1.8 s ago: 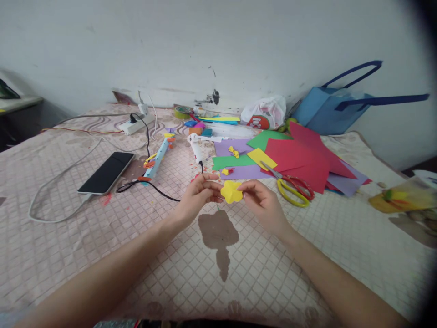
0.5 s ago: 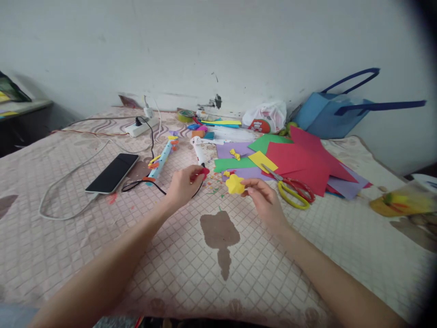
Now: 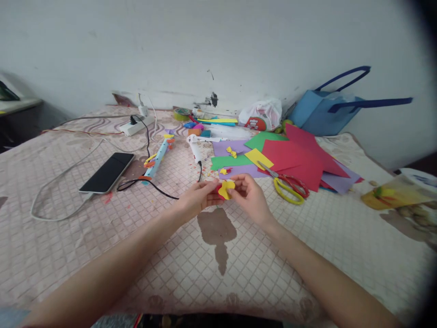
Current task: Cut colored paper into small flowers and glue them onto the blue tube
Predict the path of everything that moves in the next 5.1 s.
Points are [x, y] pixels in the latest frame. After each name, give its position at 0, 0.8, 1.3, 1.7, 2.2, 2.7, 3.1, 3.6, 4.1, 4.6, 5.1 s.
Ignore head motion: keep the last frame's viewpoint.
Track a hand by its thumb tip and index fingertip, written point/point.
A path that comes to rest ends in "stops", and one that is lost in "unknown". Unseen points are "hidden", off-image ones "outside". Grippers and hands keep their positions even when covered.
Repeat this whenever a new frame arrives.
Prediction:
yellow paper flower: [227, 189] [223, 193] [223, 194] [226, 189] [226, 189] [233, 184] [229, 188] [227, 189] [228, 189] [228, 191] [236, 172]
red paper flower: [217, 190] [217, 202] [216, 202] [218, 195] [219, 196] [221, 188] [213, 186] hidden hidden hidden hidden
left hand: [221, 183]/[224, 188] [226, 193]/[222, 193] [225, 194]/[221, 192] [220, 190]/[219, 188] [222, 188]/[219, 191] [220, 182]/[217, 188] [219, 181]/[218, 178] [225, 188]/[223, 187] [222, 188]/[221, 182] [217, 195]/[224, 190] [218, 191]/[221, 185]
right hand: [229, 190]/[231, 181] [226, 191]/[228, 195] [227, 189]/[228, 195] [231, 185]/[232, 190] [231, 187]/[230, 191] [237, 181]/[238, 186] [234, 185]/[234, 189] [233, 190]/[232, 183] [238, 191]/[231, 190] [238, 190]/[233, 188] [243, 174]/[239, 172]

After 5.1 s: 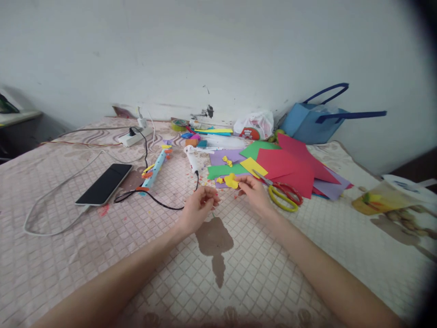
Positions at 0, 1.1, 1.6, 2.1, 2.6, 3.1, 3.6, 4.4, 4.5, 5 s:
yellow paper flower: [231, 181] [225, 172] stops
yellow paper rectangle: [254, 168] [257, 159] [230, 202] [231, 196] [230, 197] stops
left hand: [214, 200]/[217, 195] [220, 208]/[225, 200] [221, 203]/[220, 198] [218, 207]/[222, 194] [214, 202]/[219, 197] [216, 201]/[218, 194] [221, 200]/[218, 197] [220, 198]/[213, 202] [220, 198]/[211, 201] [219, 196]/[210, 199]
right hand: [239, 183]/[235, 181] [264, 160]/[266, 158] [243, 201]/[241, 192] [241, 202]/[241, 186] [246, 203]/[243, 200] [244, 203]/[245, 195] [241, 199]/[244, 202] [241, 198]/[247, 205] stops

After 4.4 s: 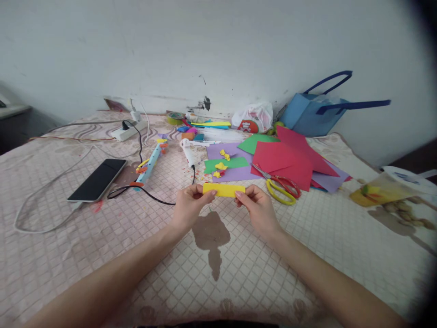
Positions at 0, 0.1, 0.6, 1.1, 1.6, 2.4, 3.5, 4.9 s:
left hand: [216, 192]/[209, 196] [216, 192]/[207, 196] [214, 191]/[206, 193] [217, 197]/[215, 184] [218, 196]/[217, 189] [216, 195]/[216, 191] [213, 192]/[215, 185] [213, 193]/[211, 193]
right hand: [237, 193]/[243, 199] [238, 193]/[244, 198] [238, 193]/[244, 198] [238, 196]/[243, 189] [237, 195]/[239, 193] [237, 197]/[241, 188] [237, 196]/[237, 193] [237, 197]/[238, 195]

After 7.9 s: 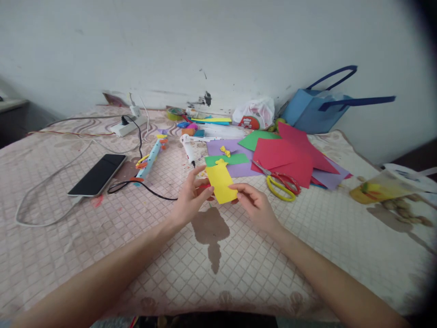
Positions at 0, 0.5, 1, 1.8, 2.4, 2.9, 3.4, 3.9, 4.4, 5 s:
yellow paper rectangle: [221, 183] [224, 185] [227, 184] [228, 187] [231, 183] [228, 181] [225, 182] [225, 183] stops
left hand: [216, 188]/[210, 171] [214, 203]/[225, 189] [215, 203]/[223, 191] [220, 193]/[223, 192] [225, 205]/[226, 195] [220, 197]/[222, 192] [221, 194]/[218, 196] [220, 192]/[213, 196] [220, 193]/[212, 195] [226, 199]/[218, 192]
right hand: [238, 195]/[230, 189] [239, 200]/[230, 194] [238, 200]/[234, 194] [233, 200]/[233, 196] [232, 199]/[233, 196] [233, 195]/[235, 194] [232, 195]/[237, 199] [230, 196]/[237, 200] [231, 196]/[236, 188] [227, 199]/[227, 192]

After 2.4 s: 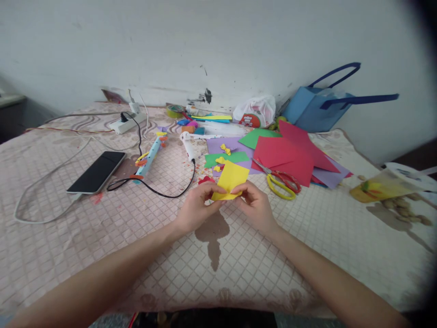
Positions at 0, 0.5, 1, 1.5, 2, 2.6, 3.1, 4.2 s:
yellow paper rectangle: [231, 180] [228, 179] [226, 180] [225, 181] [225, 182] [226, 184] [223, 185] [223, 203]
left hand: [225, 203]/[226, 193] [220, 195]/[222, 190] [222, 192]/[218, 194] [220, 190]/[213, 194] [220, 191]/[212, 193] [226, 196]/[218, 190] [223, 196]/[220, 192] [223, 198]/[219, 195]
right hand: [232, 197]/[233, 194] [233, 193]/[235, 192] [232, 193]/[237, 197] [231, 194]/[237, 197] [231, 194]/[236, 186] [227, 197]/[227, 190] [231, 195]/[229, 191] [230, 194]/[231, 201]

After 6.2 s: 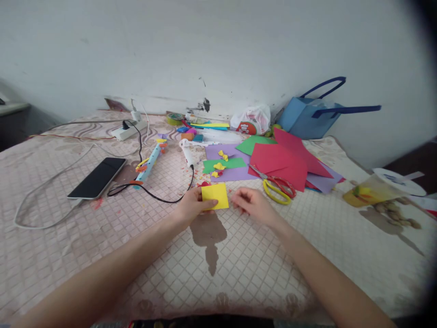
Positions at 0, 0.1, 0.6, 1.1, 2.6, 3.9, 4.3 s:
yellow paper rectangle: [215, 196] [214, 196] [216, 195] [216, 176] [205, 169] stops
red and yellow scissors: [275, 186] [275, 186] [274, 186] [275, 175] [232, 212] stops
left hand: [221, 203]/[219, 196] [221, 202]/[218, 195] [221, 202]/[219, 193] [219, 180]/[218, 176] [206, 173]/[205, 170] [207, 175]/[208, 171] [211, 178]/[211, 172]
right hand: [235, 196]/[238, 202] [253, 186]/[256, 188] [271, 191]/[281, 187] [274, 182]/[272, 183] [245, 199]/[222, 230] stops

